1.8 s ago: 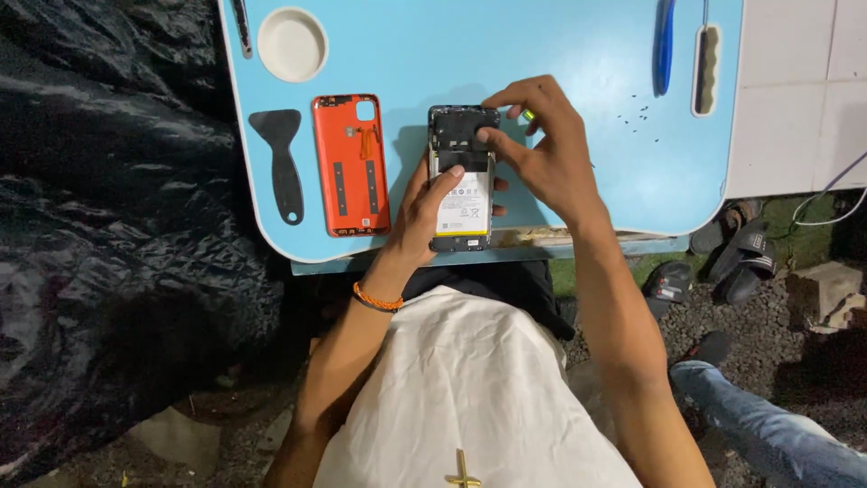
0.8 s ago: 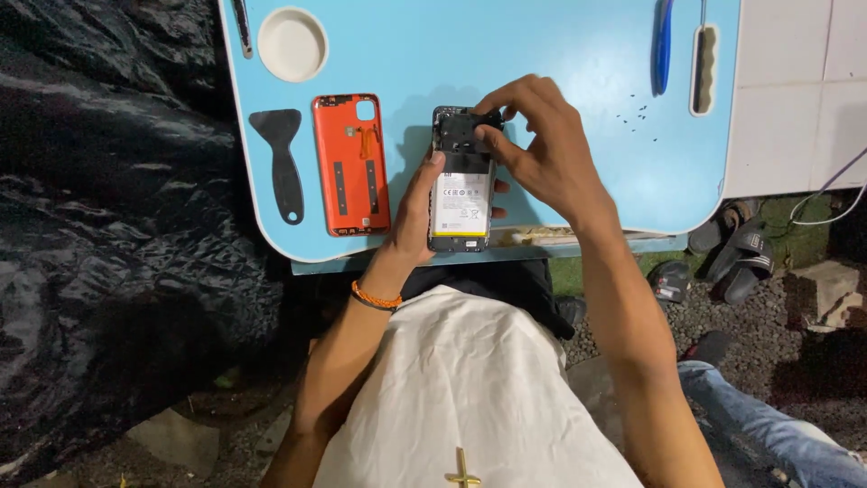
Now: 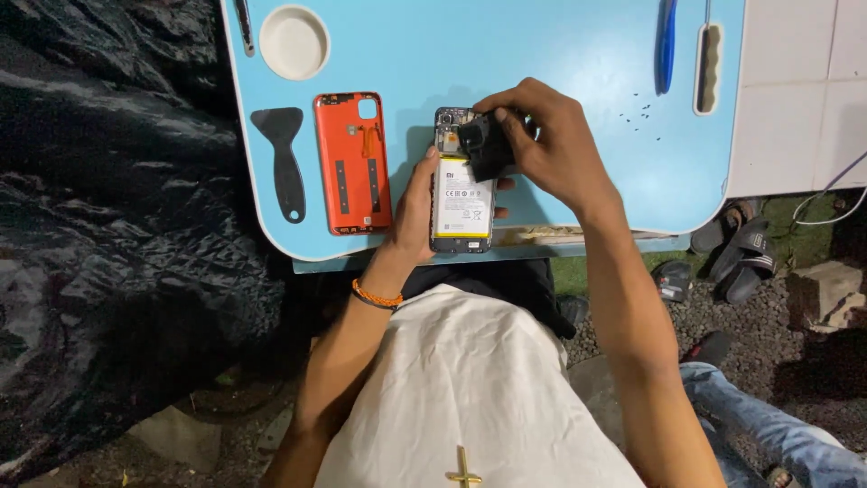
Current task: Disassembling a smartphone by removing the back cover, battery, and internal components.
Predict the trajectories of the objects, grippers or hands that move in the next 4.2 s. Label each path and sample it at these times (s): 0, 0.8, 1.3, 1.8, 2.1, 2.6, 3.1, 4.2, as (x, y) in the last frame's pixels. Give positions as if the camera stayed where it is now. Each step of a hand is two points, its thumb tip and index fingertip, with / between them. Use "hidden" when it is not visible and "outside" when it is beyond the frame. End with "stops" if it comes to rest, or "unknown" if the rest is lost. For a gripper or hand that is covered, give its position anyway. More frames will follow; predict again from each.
black motherboard cover plate: (489, 145) (492, 137) (544, 134) (561, 138) (538, 136) (501, 123) (472, 113) (434, 180)
left hand: (438, 147)/(490, 147) (436, 149)/(482, 140) (451, 162)/(427, 126) (452, 151)/(426, 111) (452, 153)/(421, 114) (450, 159)/(421, 124) (409, 136)/(430, 110) (428, 115)/(478, 88)
right hand: (503, 112)/(479, 109) (511, 111)/(497, 106) (568, 105)/(555, 99) (585, 109)/(575, 101) (563, 110)/(552, 103) (524, 92)/(511, 87) (496, 99)/(490, 73) (461, 196)/(477, 207)

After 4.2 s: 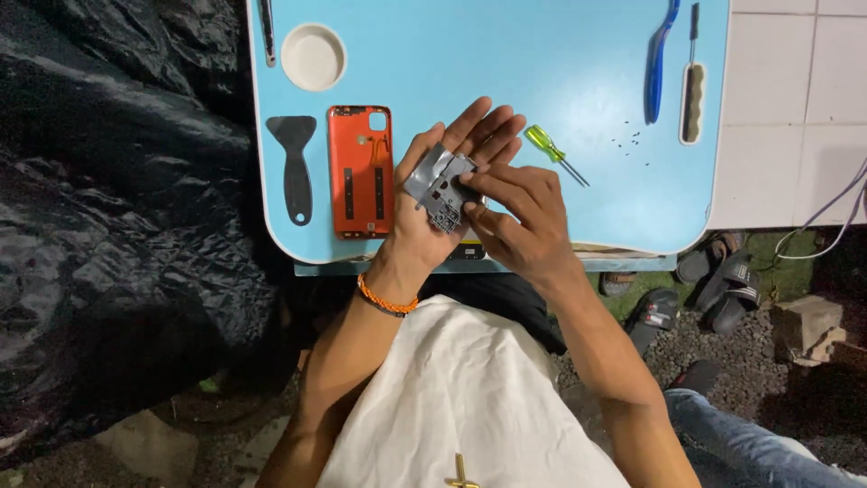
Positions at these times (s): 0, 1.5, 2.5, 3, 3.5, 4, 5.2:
black motherboard cover plate: (444, 187) (507, 163) (512, 164) (503, 176) (513, 161) (480, 182) (495, 186)
left hand: (441, 127)/(489, 105) (476, 190)/(466, 177) (488, 180)/(483, 167) (474, 172)/(476, 173) (461, 181)/(460, 183) (468, 186)/(466, 188) (462, 181)/(465, 160)
right hand: (468, 204)/(483, 215) (523, 176)/(545, 186) (512, 184)/(531, 179) (499, 186)/(517, 190) (516, 178)/(537, 180) (487, 169)/(496, 141) (608, 157)/(612, 153)

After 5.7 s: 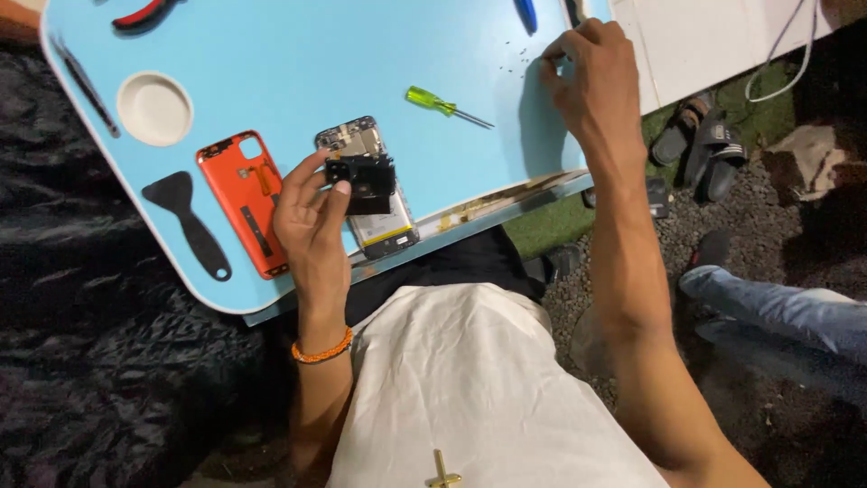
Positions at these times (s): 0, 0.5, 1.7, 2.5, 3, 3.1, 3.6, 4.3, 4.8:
smartphone chassis: (367, 188) (367, 188) (367, 188) (367, 188) (367, 188) (367, 188) (374, 196) (370, 207) (374, 193)
black motherboard cover plate: (362, 183) (320, 185) outside outside stops
phone motherboard: (349, 140) (349, 140) (349, 140) (349, 140) (349, 140) (349, 140) (360, 150) (357, 161) (361, 144)
left hand: (343, 183)/(325, 157) (324, 183)/(299, 153) (321, 185)/(319, 157) (315, 194)/(301, 168) (365, 277)/(367, 271) (357, 275)/(365, 272) (322, 258)/(330, 252) (315, 190)/(370, 153) (325, 169)/(375, 148)
right hand: (544, 61)/(554, 54) (435, 118)/(433, 114) outside (418, 46)/(390, 9) (415, 229)/(420, 243) (423, 235)/(416, 244) (408, 244)/(404, 254) (430, 214)/(431, 214) (371, 143)/(361, 119)

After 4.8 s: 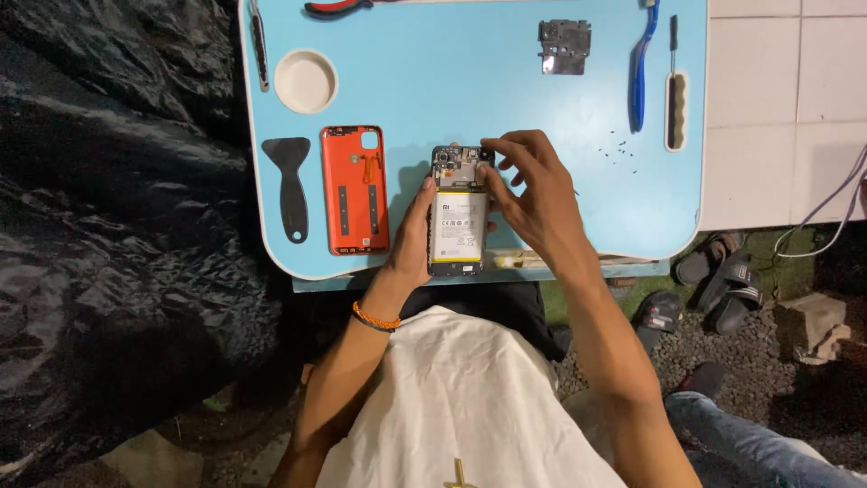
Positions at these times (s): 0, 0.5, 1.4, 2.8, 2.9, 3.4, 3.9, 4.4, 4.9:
left hand: (437, 175)/(474, 173) (438, 174)/(470, 174) (440, 170)/(480, 180) (441, 184)/(447, 162) (440, 185)/(447, 163) (443, 182)/(449, 162) (446, 183)/(448, 165) (448, 187)/(446, 166) (460, 183)/(427, 164)
right hand: (485, 167)/(485, 145) (482, 163)/(486, 147) (480, 158)/(485, 144) (477, 192)/(476, 185) (477, 193)/(475, 183) (475, 196)/(475, 190) (483, 191)/(480, 193) (483, 170)/(485, 139) (477, 170)/(483, 154)

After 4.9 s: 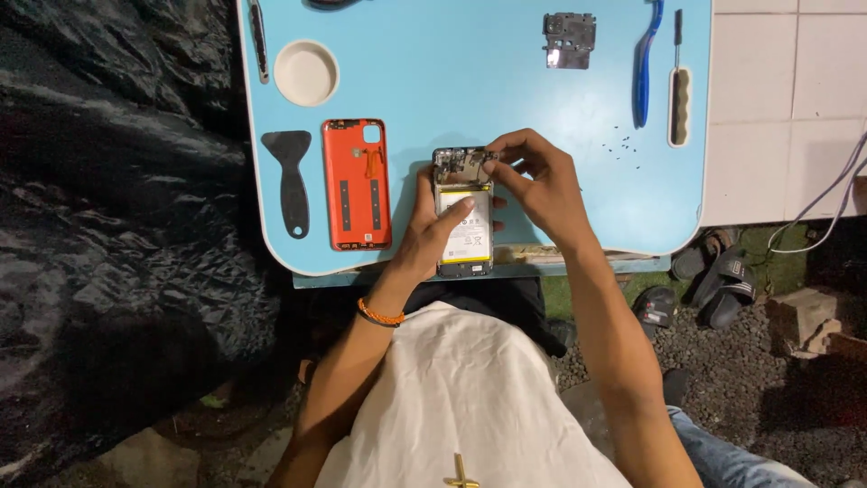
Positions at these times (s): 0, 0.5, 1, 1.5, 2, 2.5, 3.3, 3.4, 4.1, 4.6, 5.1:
phone motherboard: (465, 167) (499, 127) (520, 33) (516, 29) stops
white phone battery with yellow edges: (465, 226) (465, 225) (466, 226) (467, 225) (466, 225) (465, 224) (465, 223) (465, 223) (465, 223) (466, 226) (489, 197)
left hand: (467, 180)/(431, 159) (489, 196)/(458, 154) (476, 198)/(467, 173) (476, 198)/(468, 175) (476, 198)/(469, 175) (473, 198)/(465, 172) (461, 181)/(461, 159) (458, 181)/(461, 160) (437, 166)/(467, 157) (444, 167)/(458, 152) (427, 175)/(427, 165)
right hand: (482, 166)/(489, 150) (522, 125)/(530, 108) (544, 19)/(543, 8) (514, 53)/(528, 4) (513, 51)/(530, 9) (522, 99)/(527, 81) (497, 195)/(494, 182) (493, 194)/(491, 178) (479, 193)/(481, 184) (479, 198)/(485, 190) (513, 166)/(525, 144)

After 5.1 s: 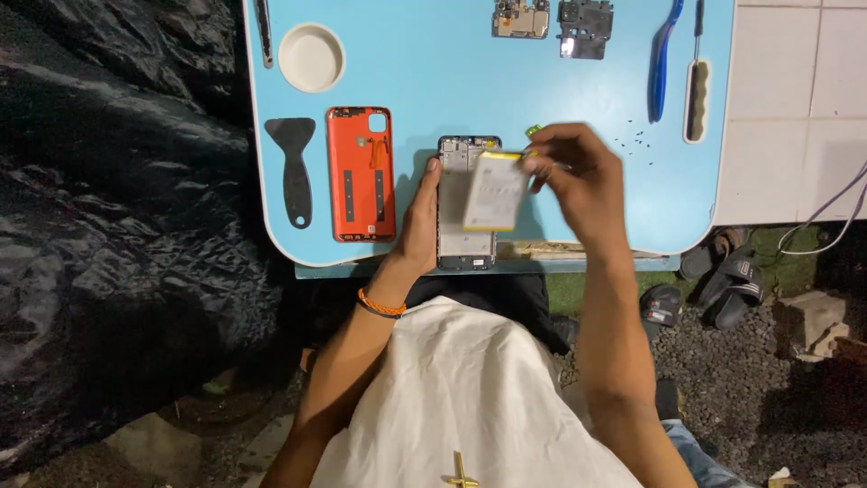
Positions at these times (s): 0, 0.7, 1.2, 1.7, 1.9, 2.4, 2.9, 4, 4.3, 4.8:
smartphone chassis: (467, 202) (467, 202) (469, 203) (469, 203) (468, 203) (466, 203) (464, 200) (448, 196) (465, 208) (470, 211)
white phone battery with yellow edges: (496, 191) (523, 79) (521, 87) stops
left hand: (432, 167)/(432, 157) (467, 183)/(473, 159) (469, 184)/(476, 160) (470, 184)/(476, 160) (468, 183)/(477, 160) (457, 171)/(471, 151) (436, 161)/(480, 147) (412, 209)/(481, 162) (442, 243)/(504, 191) (448, 251)/(505, 206)
right hand: (521, 159)/(534, 137) (546, 38)/(546, 35) (538, 52)/(539, 44) (536, 52)/(537, 40) (552, 60)/(559, 42) (546, 166)/(548, 158) (473, 269)/(473, 244) (486, 245)/(482, 222) (472, 243)/(465, 215) (472, 240)/(458, 216)

